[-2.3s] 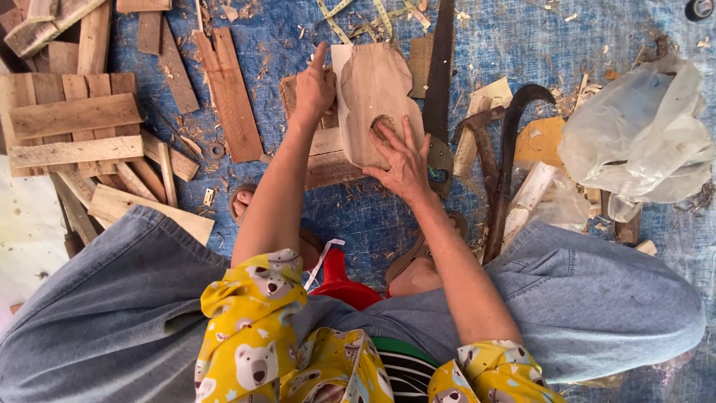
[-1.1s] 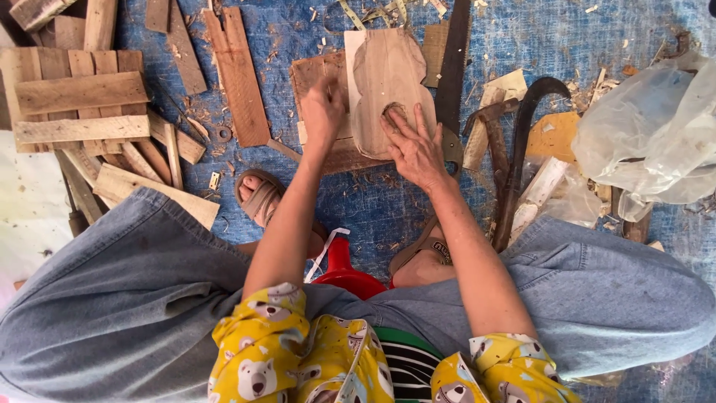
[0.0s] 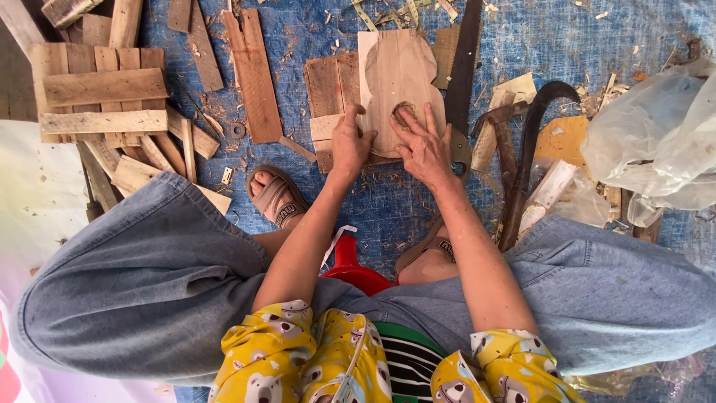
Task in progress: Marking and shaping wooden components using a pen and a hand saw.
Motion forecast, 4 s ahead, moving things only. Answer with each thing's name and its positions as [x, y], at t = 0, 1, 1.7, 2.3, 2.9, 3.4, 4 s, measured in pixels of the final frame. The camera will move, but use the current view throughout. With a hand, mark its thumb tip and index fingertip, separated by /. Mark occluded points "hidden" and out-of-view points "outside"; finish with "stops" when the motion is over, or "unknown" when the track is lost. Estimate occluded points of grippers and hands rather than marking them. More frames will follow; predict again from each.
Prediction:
left hand: [374, 134]/[363, 112] [368, 148]/[364, 112] [361, 140]/[362, 111] [357, 135]/[360, 109] [377, 136]/[363, 112] [377, 132]/[363, 111] [381, 132]/[364, 108]

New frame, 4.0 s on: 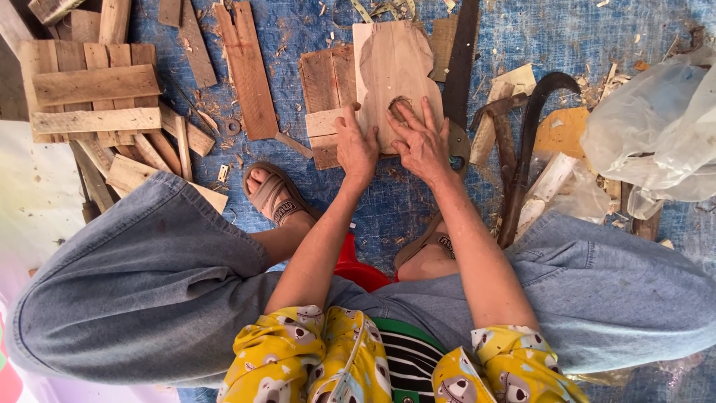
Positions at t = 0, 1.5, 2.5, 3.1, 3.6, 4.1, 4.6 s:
left hand: [377, 129]/[359, 105] [344, 138]/[374, 124] [360, 135]/[375, 124] [360, 138]/[373, 134] [327, 120]/[328, 117] [366, 153]/[378, 132] [376, 154]/[380, 132]
right hand: [393, 145]/[385, 115] [403, 130]/[393, 110] [405, 127]/[437, 91] [376, 143]/[382, 111] [376, 145]/[382, 114] [390, 140]/[382, 116] [394, 142]/[391, 120]

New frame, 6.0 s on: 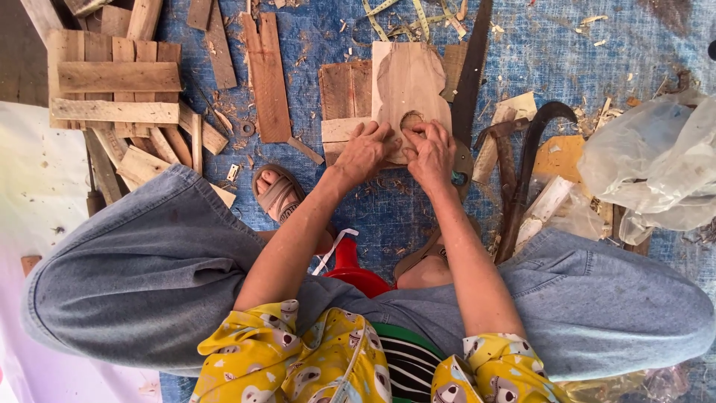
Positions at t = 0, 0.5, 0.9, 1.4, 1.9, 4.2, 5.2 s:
blue ballpoint pen: hidden hidden hidden hidden hidden [604, 52] [426, 115]
left hand: [386, 156]/[392, 153] [407, 164]/[407, 145] [402, 163]/[401, 140] [403, 167]/[403, 143] [402, 166]/[403, 144] [405, 161]/[406, 144] [410, 161]/[405, 144]
right hand: [404, 152]/[404, 133] [409, 153]/[406, 133] [520, 142]/[528, 133] [486, 179]/[490, 172] [469, 176]/[466, 171] [600, 68]/[631, 48] [453, 86]/[432, 94]

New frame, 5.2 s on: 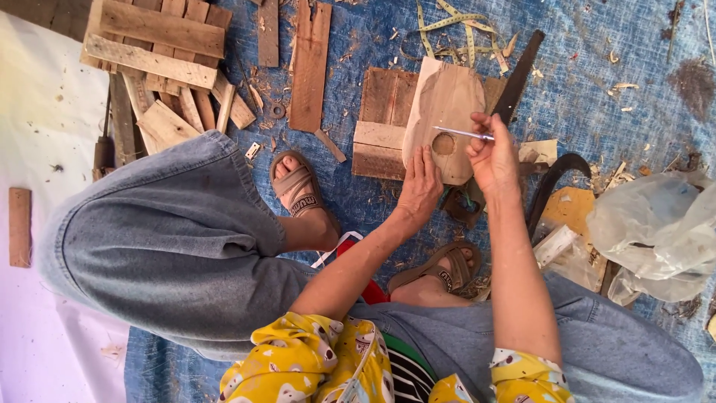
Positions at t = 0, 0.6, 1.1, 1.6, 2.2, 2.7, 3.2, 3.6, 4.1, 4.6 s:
blue ballpoint pen: [464, 133] [435, 113] [420, 116] [438, 109] [440, 108] [416, 119] [413, 111] [422, 101] [422, 99] [432, 96]
right hand: [498, 111]/[475, 114] [423, 113]/[427, 115] [410, 124]/[413, 126] [434, 98]/[456, 65] [430, 106]/[441, 94] [406, 127]/[418, 120] [401, 121]/[414, 114] [409, 106]/[422, 99] [413, 101]/[423, 97] [423, 95]/[429, 89]

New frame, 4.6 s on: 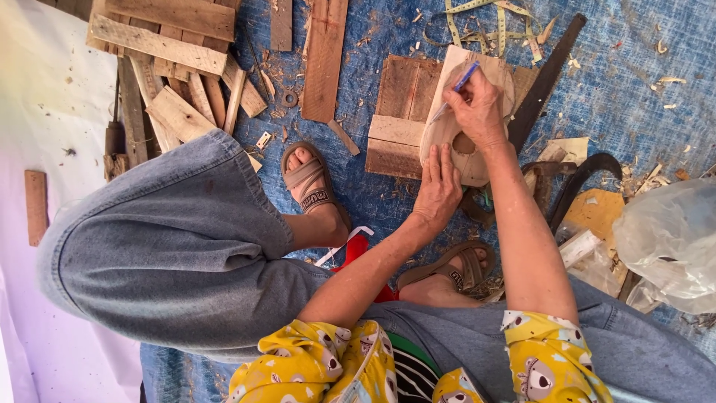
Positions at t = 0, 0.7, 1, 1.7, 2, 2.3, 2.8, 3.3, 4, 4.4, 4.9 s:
blue ballpoint pen: [454, 92] [460, 90] [459, 90] [454, 65] [439, 72] [428, 71] [427, 68] [423, 75] [456, 38] [446, 44] [460, 30]
right hand: [445, 90]/[452, 84] [453, 86]/[461, 86] [451, 86]/[460, 86] [444, 67]/[453, 65] [433, 82]/[444, 77] [426, 86]/[432, 77] [425, 86]/[434, 78] [422, 92]/[432, 82] [447, 44]/[454, 41] [440, 48]/[447, 43] [454, 32]/[459, 23]

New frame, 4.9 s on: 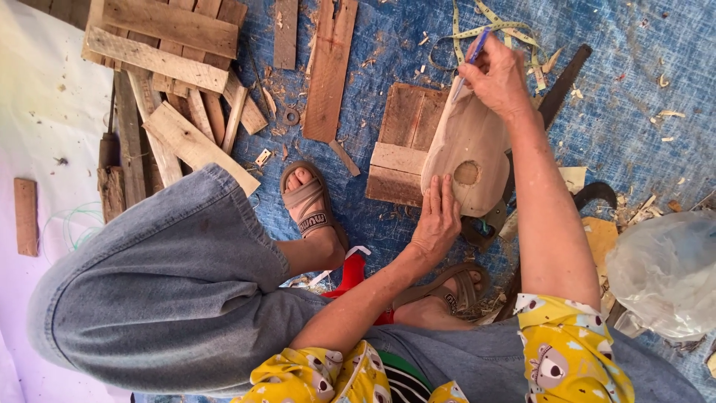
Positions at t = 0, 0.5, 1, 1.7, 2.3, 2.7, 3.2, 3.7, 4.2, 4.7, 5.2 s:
blue ballpoint pen: [470, 64] [490, 57] [489, 51] [620, 117] [508, 188] [510, 192] [512, 193] [512, 194] [507, 189] stops
left hand: [458, 204]/[454, 185] [458, 205]/[454, 186] [457, 204]/[454, 186] [448, 210]/[451, 191] [441, 213]/[445, 193] [442, 211]/[445, 193] [438, 210]/[445, 195] [437, 210]/[444, 195] [434, 205]/[440, 191] [418, 184]/[430, 175] [409, 178]/[412, 160]
right hand: [463, 64]/[469, 57] [484, 54]/[490, 48] [481, 50]/[492, 43] [605, 107]/[599, 108] [500, 187]/[507, 177] [502, 189]/[509, 178] [501, 190]/[507, 180] [499, 194]/[504, 183] [494, 189]/[497, 182] [485, 184]/[494, 180] [488, 188]/[499, 186]

